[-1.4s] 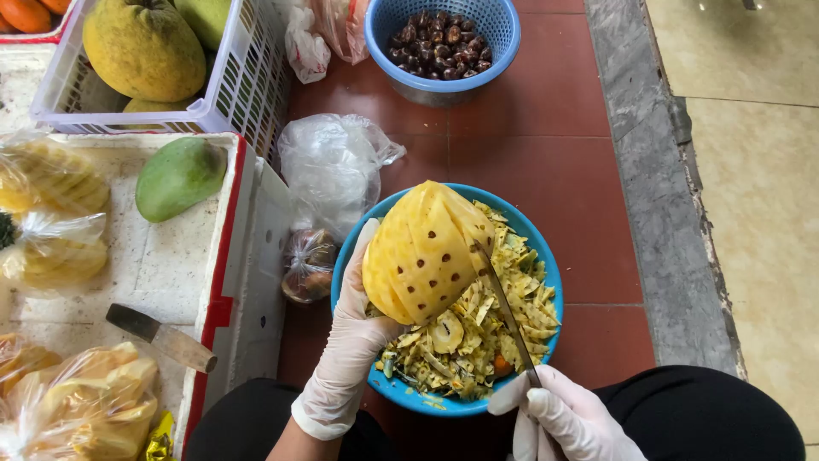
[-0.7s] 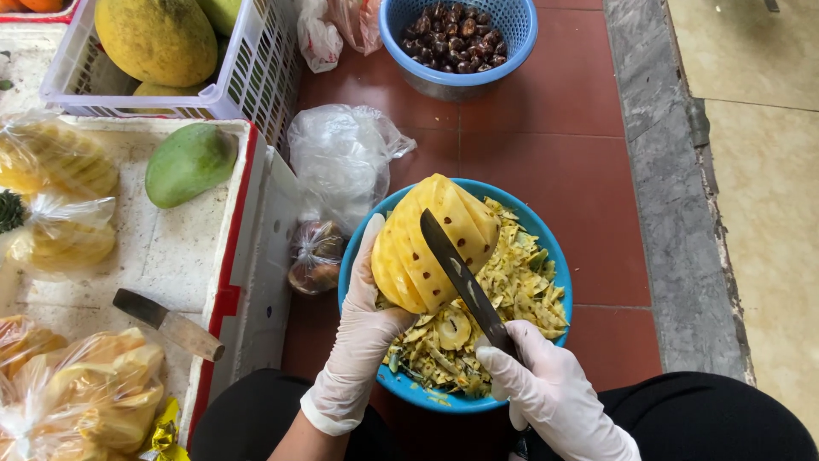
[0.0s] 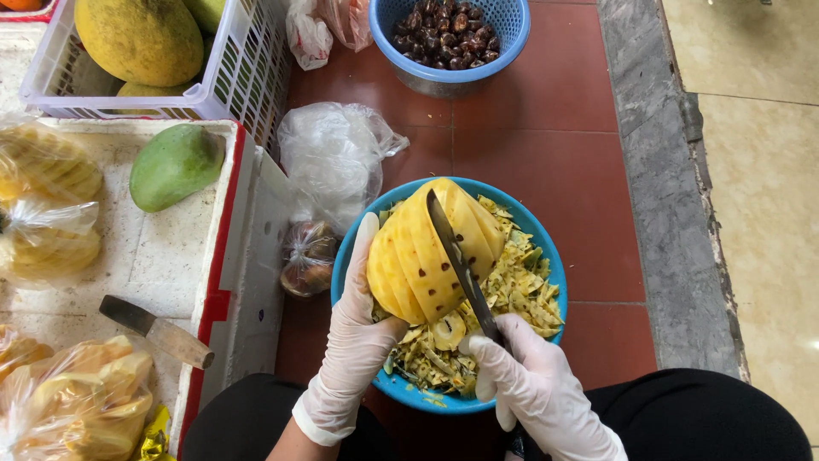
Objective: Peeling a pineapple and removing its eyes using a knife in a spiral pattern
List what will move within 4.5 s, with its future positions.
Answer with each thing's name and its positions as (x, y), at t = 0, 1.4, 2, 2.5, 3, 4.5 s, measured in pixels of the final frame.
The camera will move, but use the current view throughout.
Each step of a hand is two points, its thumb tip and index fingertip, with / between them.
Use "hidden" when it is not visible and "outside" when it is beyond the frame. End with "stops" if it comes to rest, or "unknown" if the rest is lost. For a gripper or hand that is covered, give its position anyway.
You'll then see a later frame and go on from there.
long dark-bladed knife: (473, 295) (502, 295) (513, 278) (477, 305) (474, 293) (468, 326)
left hand: (419, 313)/(367, 221) (431, 323)/(392, 229) (404, 315)/(375, 224) (421, 310)/(367, 221) (422, 321)/(374, 225) (393, 340)/(388, 257)
right hand: (472, 335)/(477, 354) (516, 309)/(462, 361) (535, 303)/(473, 344) (482, 358)/(485, 371) (476, 332)/(481, 351) (469, 367)/(475, 378)

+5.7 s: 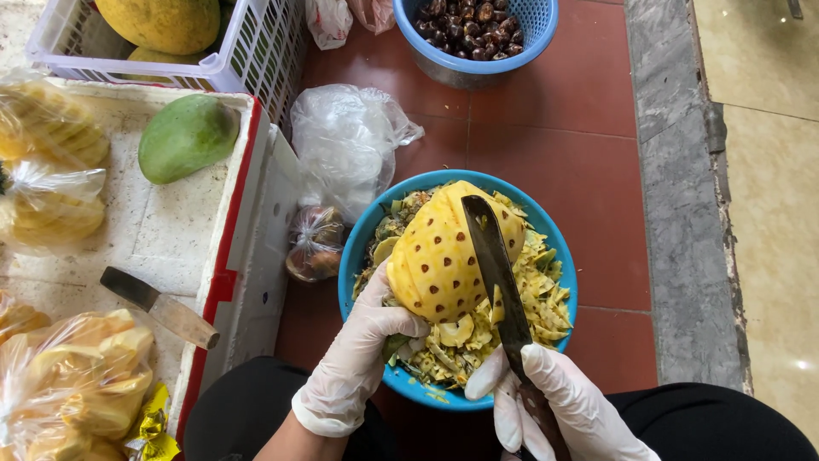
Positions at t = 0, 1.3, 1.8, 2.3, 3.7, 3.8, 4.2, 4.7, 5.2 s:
long dark-bladed knife: (509, 314) (488, 322) (488, 307) (512, 308) (493, 342) (470, 333) (464, 326) (462, 319) (463, 307)
left hand: (422, 331)/(424, 252) (429, 314)/(391, 219) (423, 323)/(397, 219) (431, 313)/(395, 217) (426, 310)/(390, 219) (426, 310)/(387, 220) (428, 312)/(387, 223) (422, 315)/(386, 223) (416, 316)/(380, 219)
right hand: (530, 345)/(478, 379) (491, 366)/(494, 383) (486, 340)/(477, 361) (533, 347)/(477, 374) (499, 375)/(482, 384) (477, 379)/(475, 387) (472, 374)/(470, 384) (465, 364)/(475, 377) (465, 351)/(465, 358)

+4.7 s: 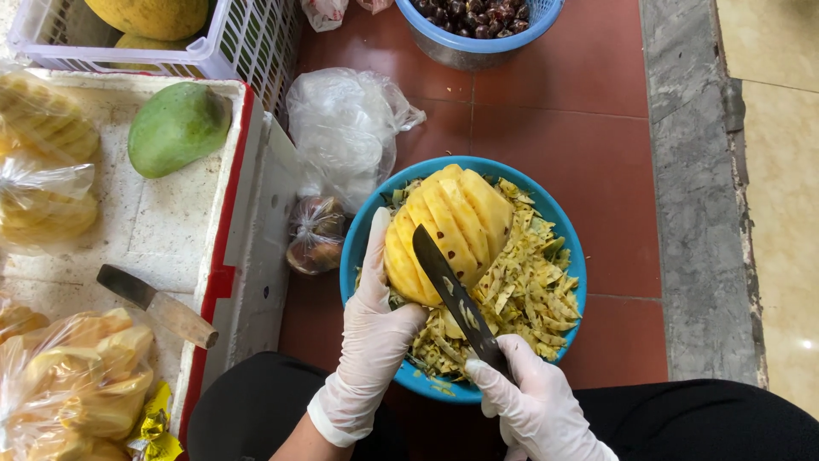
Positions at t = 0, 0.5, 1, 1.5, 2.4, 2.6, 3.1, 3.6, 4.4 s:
peeled pineapple: (447, 234) (451, 233) (450, 231) (447, 240) (456, 248) (465, 254) (467, 255) (484, 272) (494, 273)
long dark-bladed knife: (466, 314) (467, 301) (476, 317) (490, 312) (484, 299) (504, 293) (548, 372) (506, 361) (511, 362)
left hand: (424, 311)/(383, 214) (417, 312)/(377, 211) (419, 301)/(374, 211) (422, 314)/(389, 217) (418, 319)/(387, 213) (419, 323)/(395, 215) (453, 337)/(420, 241) (474, 357)/(452, 275) (481, 352)/(466, 292)
right hand: (470, 361)/(480, 373) (469, 348)/(469, 354) (483, 355)/(459, 376) (512, 351)/(464, 356) (496, 313)/(448, 363) (524, 320)/(465, 367) (551, 386)/(517, 401) (514, 410)/(521, 418) (527, 415)/(529, 422)

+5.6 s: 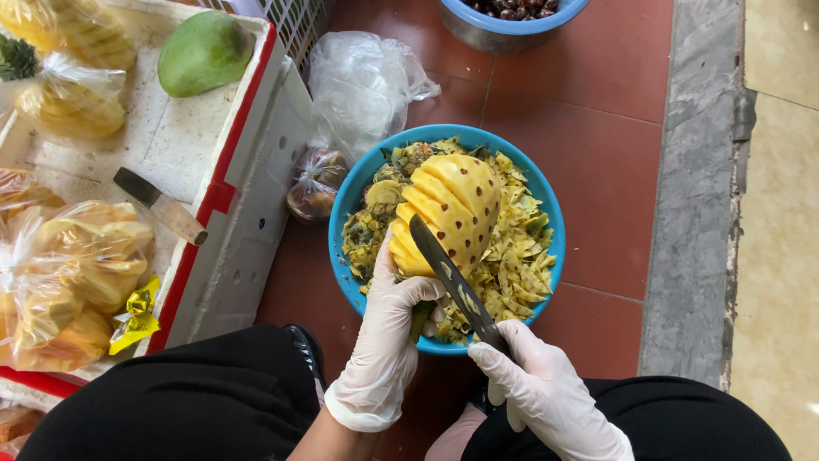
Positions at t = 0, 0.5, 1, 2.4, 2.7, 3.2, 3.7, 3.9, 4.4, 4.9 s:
peeled pineapple: (445, 218) (449, 219) (462, 228) (487, 239) (468, 220) (453, 215) (467, 220) (474, 220) stops
long dark-bladed knife: (468, 302) (466, 300) (478, 294) (518, 291) (503, 320) (512, 340) (503, 325) (506, 324) (497, 343) (504, 331)
left hand: (438, 294)/(409, 220) (442, 296)/(403, 220) (457, 312)/(404, 224) (471, 318)/(425, 218) (457, 305)/(403, 205) (448, 294)/(391, 209) (466, 294)/(398, 203) (472, 292)/(400, 204) stops
right hand: (473, 346)/(477, 357) (473, 343)/(479, 353) (477, 330)/(478, 347) (542, 309)/(482, 362) (528, 358)/(486, 393) (537, 388)/(508, 423) (513, 368)/(513, 382) (514, 367)/(515, 381) (510, 388)/(512, 400) (514, 378)/(517, 389)

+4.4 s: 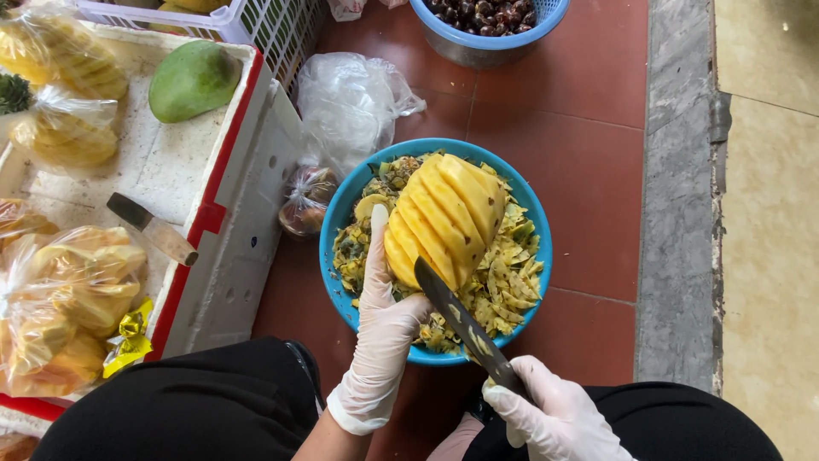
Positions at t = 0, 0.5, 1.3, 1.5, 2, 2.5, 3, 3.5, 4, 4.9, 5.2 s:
peeled pineapple: (444, 223) (446, 221) (441, 223) (446, 229) (444, 234) (444, 237) (447, 235) (452, 239) (457, 242) (445, 229) (455, 234)
long dark-bladed knife: (479, 343) (486, 331) (521, 342) (474, 351) (476, 343) (467, 324) (494, 331) (491, 333) (487, 330) (482, 336) (480, 333)
left hand: (447, 294)/(381, 210) (444, 295)/(383, 210) (437, 299)/(386, 222) (436, 295)/(403, 230) (441, 289)/(417, 242) (447, 296)/(419, 246) (441, 303)/(408, 241) (443, 305)/(411, 244) (445, 309)/(409, 244) (429, 286)/(426, 267) (435, 287)/(439, 282)
right hand: (491, 385)/(496, 399) (494, 376)/(501, 388) (526, 371)/(502, 377) (483, 392)/(490, 393) (482, 385)/(486, 385) (467, 364)/(474, 375) (515, 367)/(481, 372) (510, 368)/(472, 397) (507, 360)/(463, 396) (489, 373)/(486, 387) (483, 372)/(487, 386)

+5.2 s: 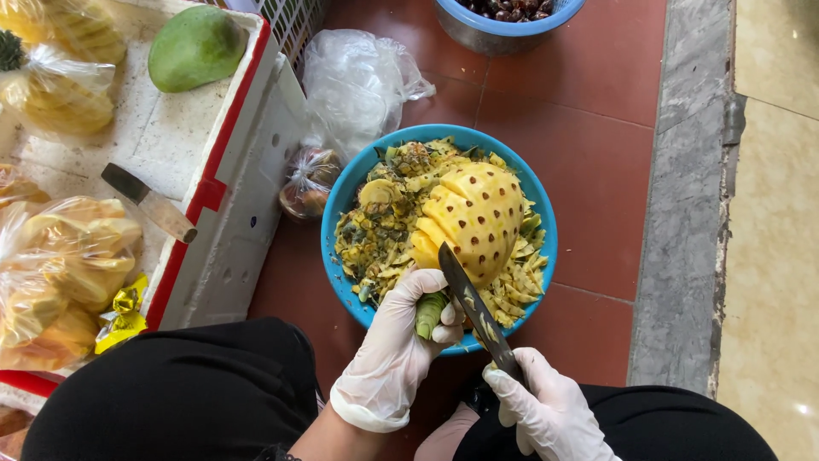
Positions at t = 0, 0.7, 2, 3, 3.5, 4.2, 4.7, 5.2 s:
peeled pineapple: (467, 225) (472, 226) (479, 224) (493, 226) (496, 227) (491, 231) (492, 232) (508, 246)
long dark-bladed knife: (488, 328) (503, 331) (512, 324) (502, 307) (507, 304) (529, 306) (522, 302) (529, 283)
left hand: (445, 279)/(448, 275) (451, 287)/(448, 259) (451, 299)/(440, 227) (465, 305)/(449, 222) (475, 311)/(436, 208) (451, 303)/(449, 232) (450, 302)/(450, 235) (471, 315)/(453, 221)
right hand: (489, 368)/(491, 382) (515, 371)/(474, 398) (523, 364)/(506, 380) (507, 358)/(505, 371) (501, 338)/(488, 353) (550, 346)/(485, 386) (540, 347)/(488, 366) (545, 316)/(476, 356)

